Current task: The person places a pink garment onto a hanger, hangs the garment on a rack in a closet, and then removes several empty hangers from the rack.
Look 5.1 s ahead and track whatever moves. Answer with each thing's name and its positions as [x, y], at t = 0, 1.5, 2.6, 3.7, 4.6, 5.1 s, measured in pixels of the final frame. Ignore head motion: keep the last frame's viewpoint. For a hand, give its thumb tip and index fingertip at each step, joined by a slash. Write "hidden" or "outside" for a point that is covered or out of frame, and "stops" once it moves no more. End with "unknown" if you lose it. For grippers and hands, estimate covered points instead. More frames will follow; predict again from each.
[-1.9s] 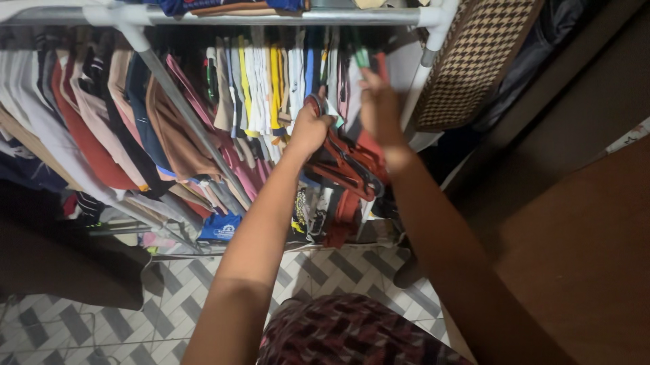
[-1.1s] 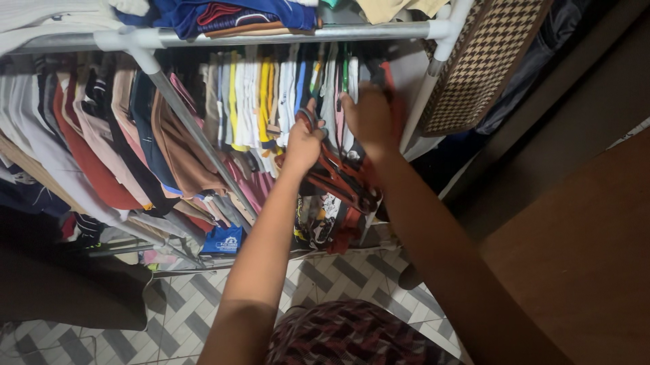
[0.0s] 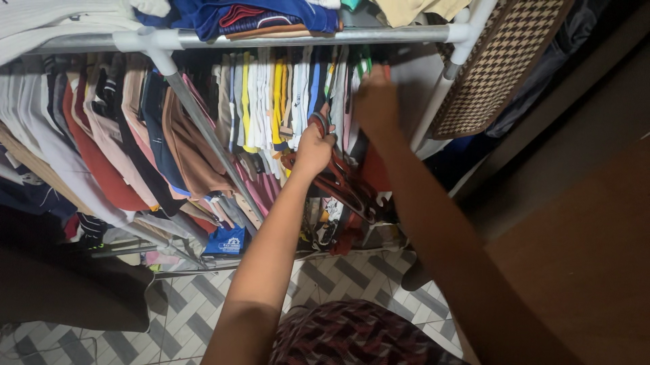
bunch of plastic hangers: [338, 177] [301, 270] [180, 205] [152, 194] [189, 191] [174, 191]
green plastic hanger: [364, 69] [310, 273] [201, 201] [166, 190] [203, 185] [185, 180]
left hand: [330, 138]/[327, 104] [294, 209]/[290, 189] [153, 147]/[158, 133] [131, 143]/[139, 119] [177, 144]/[180, 117] [157, 144]/[158, 117]
right hand: [364, 80]/[363, 78] [318, 259]/[315, 251] [142, 134]/[132, 118] [163, 126]/[163, 115] [200, 106]/[198, 123] [155, 88]/[177, 82]

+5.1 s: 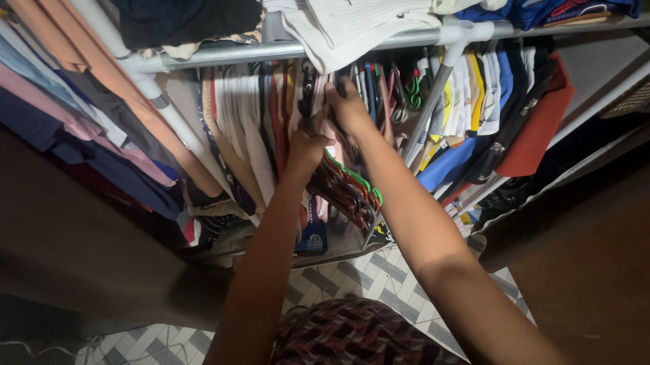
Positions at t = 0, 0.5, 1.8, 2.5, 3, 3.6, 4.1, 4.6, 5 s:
bunch of plastic hangers: [342, 187] [341, 190] [320, 227] [318, 185] [319, 211] [317, 251] outside outside outside
left hand: [330, 142]/[323, 116] [326, 137]/[326, 115] [325, 172]/[317, 141] [302, 142]/[294, 113] [308, 170]/[297, 140] [309, 217]/[309, 236] outside outside outside
right hand: [330, 87]/[337, 81] [340, 141]/[337, 136] [345, 175]/[340, 172] [378, 118]/[384, 94] [338, 159]/[338, 135] [327, 282]/[311, 237] outside outside outside

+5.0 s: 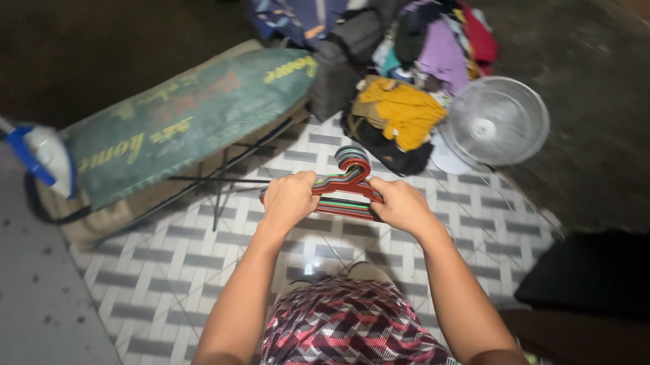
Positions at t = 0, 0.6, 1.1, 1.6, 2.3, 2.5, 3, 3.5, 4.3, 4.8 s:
bunch of plastic hangers: [340, 193] [341, 82] outside outside outside outside outside outside outside outside
left hand: [314, 194]/[309, 186] [315, 88]/[311, 86] outside outside outside outside outside outside outside outside
right hand: [375, 202]/[374, 192] [364, 78]/[372, 70] outside outside outside outside outside outside outside outside

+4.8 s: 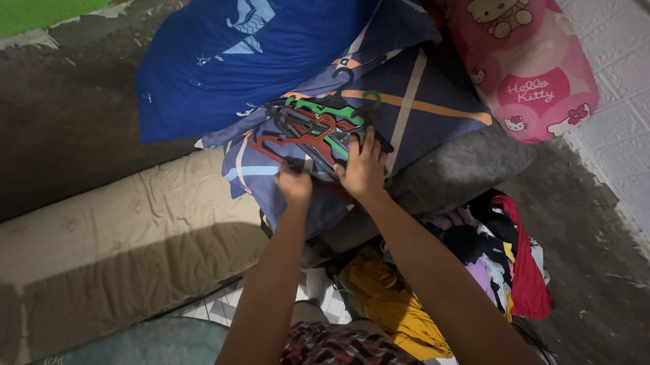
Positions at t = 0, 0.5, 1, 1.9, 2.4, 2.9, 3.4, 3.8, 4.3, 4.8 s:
bunch of plastic hangers: [315, 137] [327, 122] [341, 111] [402, 119] [403, 126] [421, 123] [427, 113] stops
left hand: [306, 168]/[286, 160] [331, 136]/[322, 130] [337, 128]/[335, 132] [383, 157]/[382, 149] [382, 177]/[380, 170] [405, 159]/[404, 132] [407, 136]/[415, 126] [396, 132]/[401, 120] [472, 250]/[482, 240] [495, 277]/[501, 264]
right hand: [336, 168]/[353, 135] [367, 126]/[383, 127] [360, 135]/[385, 110] [415, 163]/[439, 131] [421, 200]/[441, 170] [419, 184]/[436, 155] [420, 174]/[447, 145] [424, 185]/[457, 157] [454, 233]/[490, 216] [516, 295]/[541, 281]

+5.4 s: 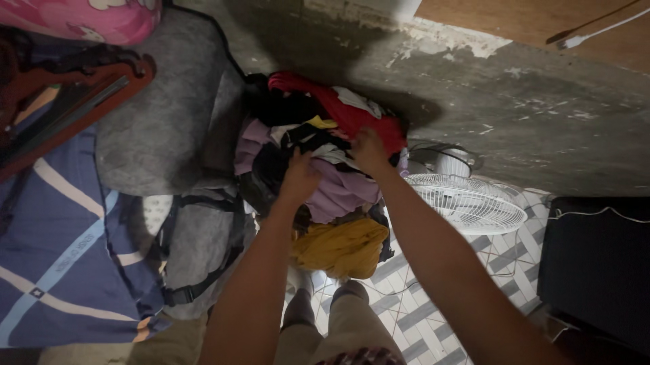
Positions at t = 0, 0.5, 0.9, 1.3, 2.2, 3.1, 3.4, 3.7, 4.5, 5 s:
pink-red garment with dark panels: [357, 116] [309, 139] [290, 172] [242, 278] outside outside outside outside outside outside
left hand: [316, 171]/[309, 150] [282, 137]/[304, 135] [259, 168]/[283, 144] [176, 333]/[200, 308] outside outside outside outside outside outside
right hand: [353, 144]/[355, 137] [304, 225]/[290, 228] [356, 189]/[338, 189] [275, 221]/[251, 204] outside outside outside outside outside outside

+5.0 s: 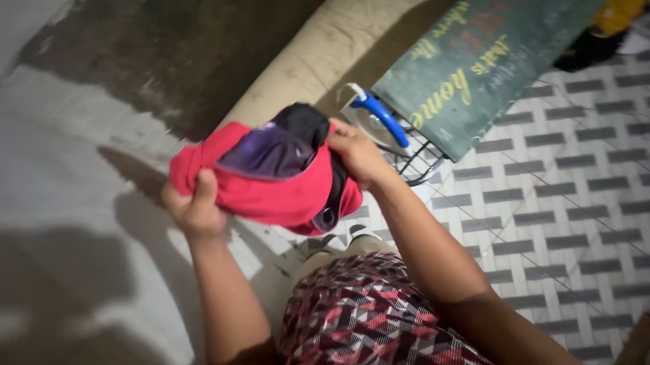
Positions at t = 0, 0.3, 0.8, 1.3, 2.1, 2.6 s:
pink-red garment with dark panels: [272, 172] [258, 157] [216, 86] outside outside outside
left hand: [207, 170]/[213, 165] [185, 148]/[196, 147] [138, 81]/[148, 80] outside outside outside
right hand: [322, 140]/[308, 128] [316, 119]/[307, 115] [280, 57]/[272, 43] outside outside outside

